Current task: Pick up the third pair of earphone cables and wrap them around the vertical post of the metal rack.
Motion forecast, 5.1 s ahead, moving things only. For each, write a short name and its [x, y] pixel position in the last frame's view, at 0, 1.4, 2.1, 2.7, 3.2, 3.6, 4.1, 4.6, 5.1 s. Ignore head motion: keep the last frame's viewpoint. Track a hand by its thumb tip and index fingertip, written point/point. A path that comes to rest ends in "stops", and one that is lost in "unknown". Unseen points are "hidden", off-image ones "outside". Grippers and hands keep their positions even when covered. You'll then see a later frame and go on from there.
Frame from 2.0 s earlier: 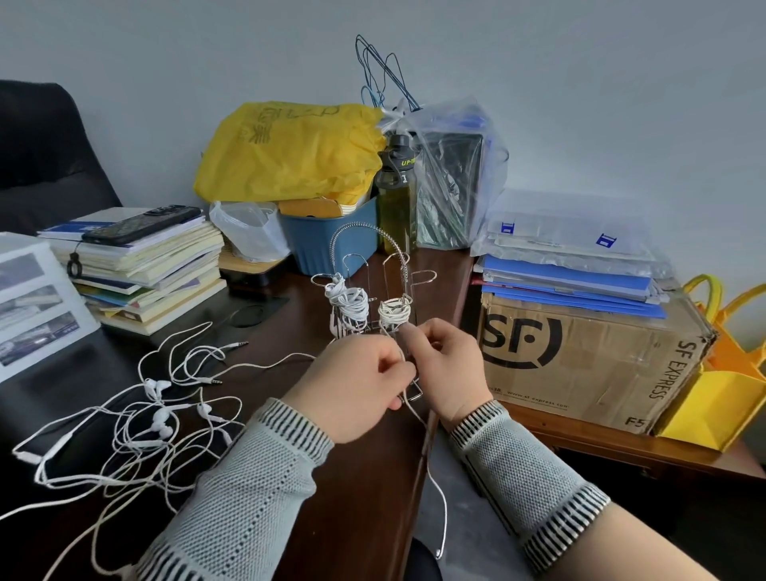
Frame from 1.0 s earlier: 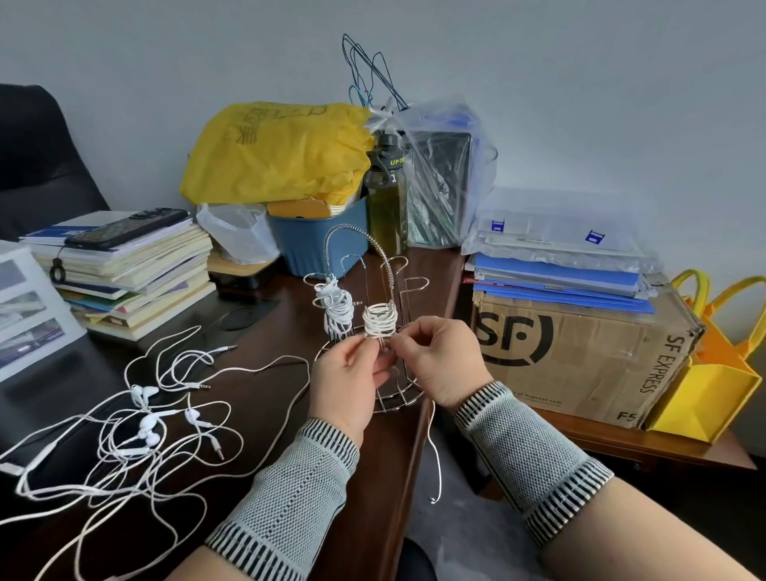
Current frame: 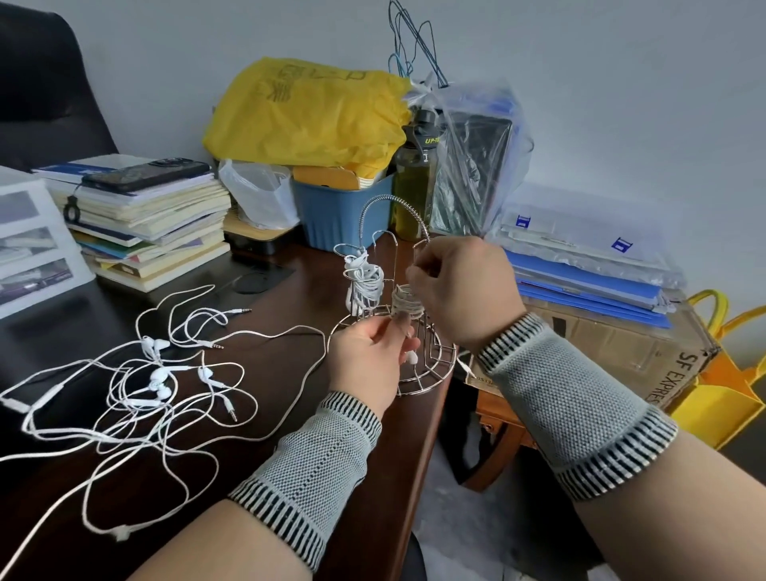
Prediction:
left hand: [404, 312]/[414, 328] [405, 313]/[420, 318] [403, 319]/[410, 317] [395, 287]/[406, 335] [387, 307]/[413, 330] [389, 310]/[413, 321] [387, 309]/[407, 322] [384, 313]/[406, 335] [380, 316]/[406, 326]
right hand: [410, 260]/[412, 276] [429, 313]/[437, 292] [424, 303]/[425, 278] [409, 319]/[403, 316] [425, 301]/[428, 318] [426, 292]/[425, 310] [422, 313]/[429, 326] [393, 357]/[393, 360] [410, 364]/[410, 377]

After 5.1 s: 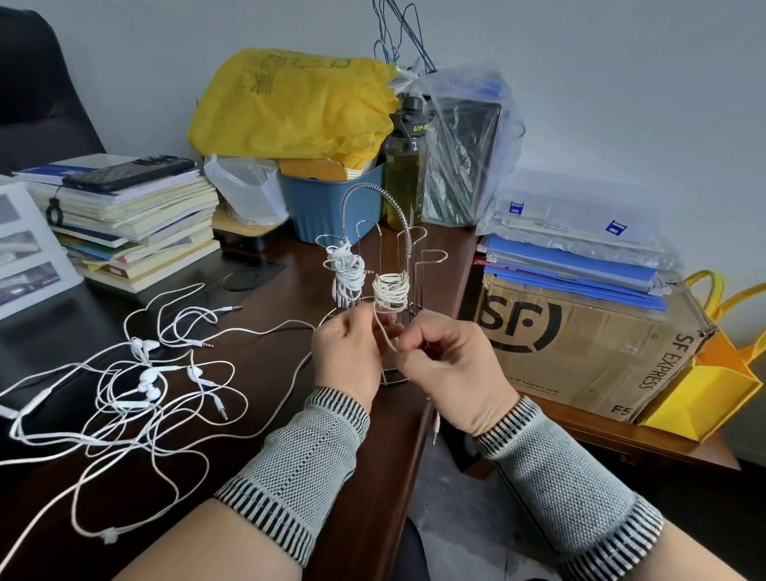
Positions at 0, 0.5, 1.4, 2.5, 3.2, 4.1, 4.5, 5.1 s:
left hand: [368, 309]/[395, 318] [387, 307]/[399, 313] [394, 303]/[399, 313] [379, 318]/[400, 334] [392, 310]/[399, 317] [400, 302]/[400, 307] [396, 313]/[398, 325] [396, 309]/[402, 315]
right hand: [398, 355]/[399, 368] [463, 326]/[471, 340] [388, 246]/[399, 257] [385, 314]/[388, 317] [388, 289]/[390, 294] [479, 277]/[480, 290] [369, 260]/[378, 270] [409, 308]/[412, 310]

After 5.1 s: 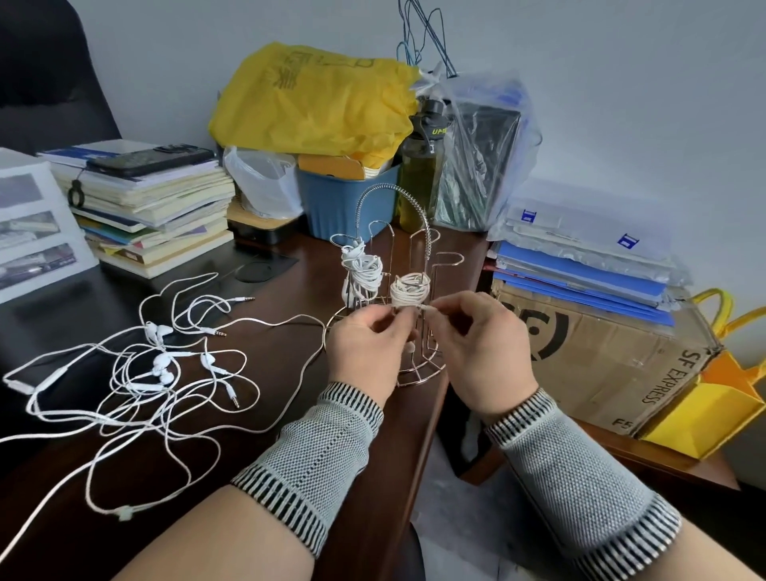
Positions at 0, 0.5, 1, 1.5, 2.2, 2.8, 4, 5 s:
cream-white wired earphones: [409, 291] [411, 290] [435, 286] [435, 287] [430, 287] [427, 293] stops
left hand: [410, 309]/[415, 314] [410, 298]/[416, 315] [433, 277]/[436, 263] [428, 276]/[416, 285] [422, 284]/[420, 287] [425, 286]/[427, 289] [423, 230]/[420, 242] [426, 272]/[414, 297]
right hand: [424, 308]/[427, 310] [424, 295]/[434, 297] [431, 299]/[438, 299] [419, 304]/[425, 307] [427, 293]/[428, 305] [427, 300]/[429, 301] [453, 294]/[451, 288] [428, 266]/[430, 294]

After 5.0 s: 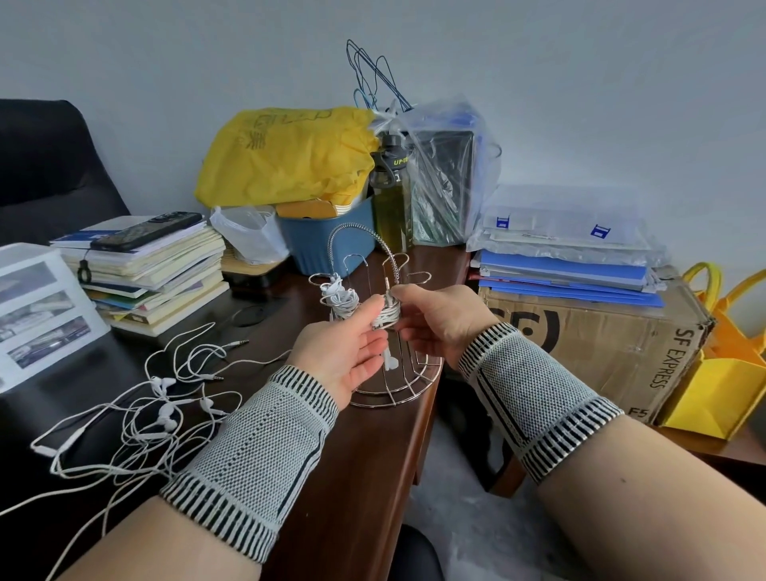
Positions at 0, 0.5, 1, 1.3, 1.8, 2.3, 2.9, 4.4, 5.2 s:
cream-white wired earphones: [388, 313] [385, 307] [382, 309] [385, 306] [383, 308] [383, 307] [384, 307] [324, 293] [324, 293]
metal wire rack: [375, 305] [375, 305] [375, 305] [375, 305] [375, 305] [375, 305] [375, 305] [375, 305] [343, 322]
left hand: [383, 296]/[380, 319] [380, 294]/[376, 309] [370, 359]/[385, 349] [371, 351]/[389, 350] [373, 340]/[380, 357] [386, 347]/[394, 350] [389, 350]/[399, 354] [362, 346]/[372, 362] [339, 369]/[334, 355]
right hand: [388, 289]/[395, 314] [386, 290]/[391, 308] [387, 340]/[380, 330] [379, 336]/[379, 347] [395, 356]/[396, 360] [390, 371]/[386, 368] [398, 352]/[389, 344] [423, 354]/[416, 331] [347, 387]/[373, 365]

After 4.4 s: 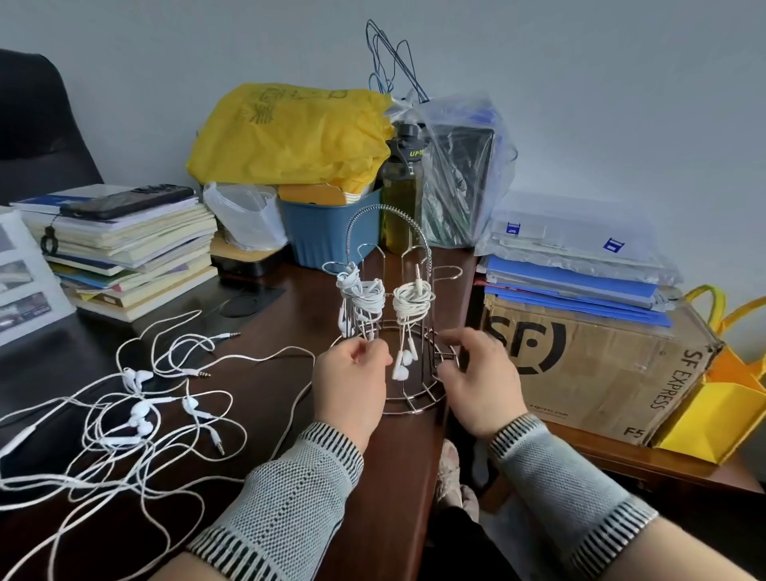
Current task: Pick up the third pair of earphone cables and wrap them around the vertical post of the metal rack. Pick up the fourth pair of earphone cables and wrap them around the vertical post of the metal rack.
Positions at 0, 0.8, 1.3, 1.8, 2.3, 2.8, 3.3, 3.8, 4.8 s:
white wired earphones: [134, 446] [134, 446] [134, 446] [134, 446] [134, 446] [197, 445] [224, 427] [246, 434] [279, 394]
left hand: [377, 347]/[390, 366] [350, 372]/[344, 355] [351, 400]/[352, 364] [364, 412]/[361, 385] [360, 408]/[346, 378] [195, 390]/[219, 377] [168, 412]/[214, 389] [220, 399]/[228, 412] [262, 367]/[271, 384]
right hand: [442, 360]/[435, 334] [358, 393]/[386, 369] [368, 392]/[390, 376] [365, 395]/[381, 373] [362, 400]/[387, 387] [257, 399]/[249, 389] [295, 385]/[302, 393] [362, 348]/[357, 364] [299, 372]/[287, 385]

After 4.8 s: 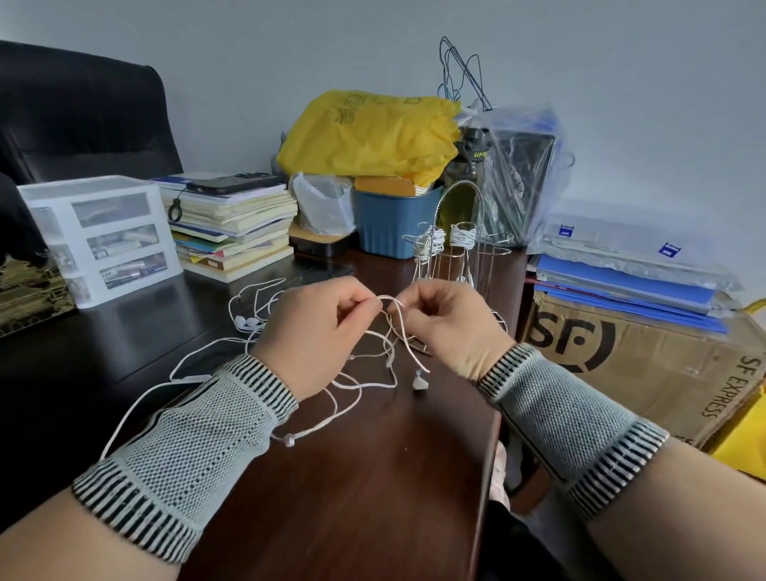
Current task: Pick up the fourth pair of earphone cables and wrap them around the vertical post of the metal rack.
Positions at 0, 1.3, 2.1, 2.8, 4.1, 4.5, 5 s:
white wired earphones: [387, 321] [432, 245] [430, 279] [423, 329] [435, 321] [428, 317] [420, 329]
left hand: [376, 298]/[378, 315] [460, 266]/[451, 254] [414, 290]/[431, 305] [406, 335]/[398, 362] [353, 310]/[351, 326] [331, 293]/[328, 303] [407, 322]/[387, 335]
right hand: [396, 312]/[392, 316] [464, 220]/[468, 236] [457, 238]/[452, 247] [445, 296]/[439, 307] [525, 322]/[514, 327] [511, 324]/[505, 312] [434, 326]/[434, 343]

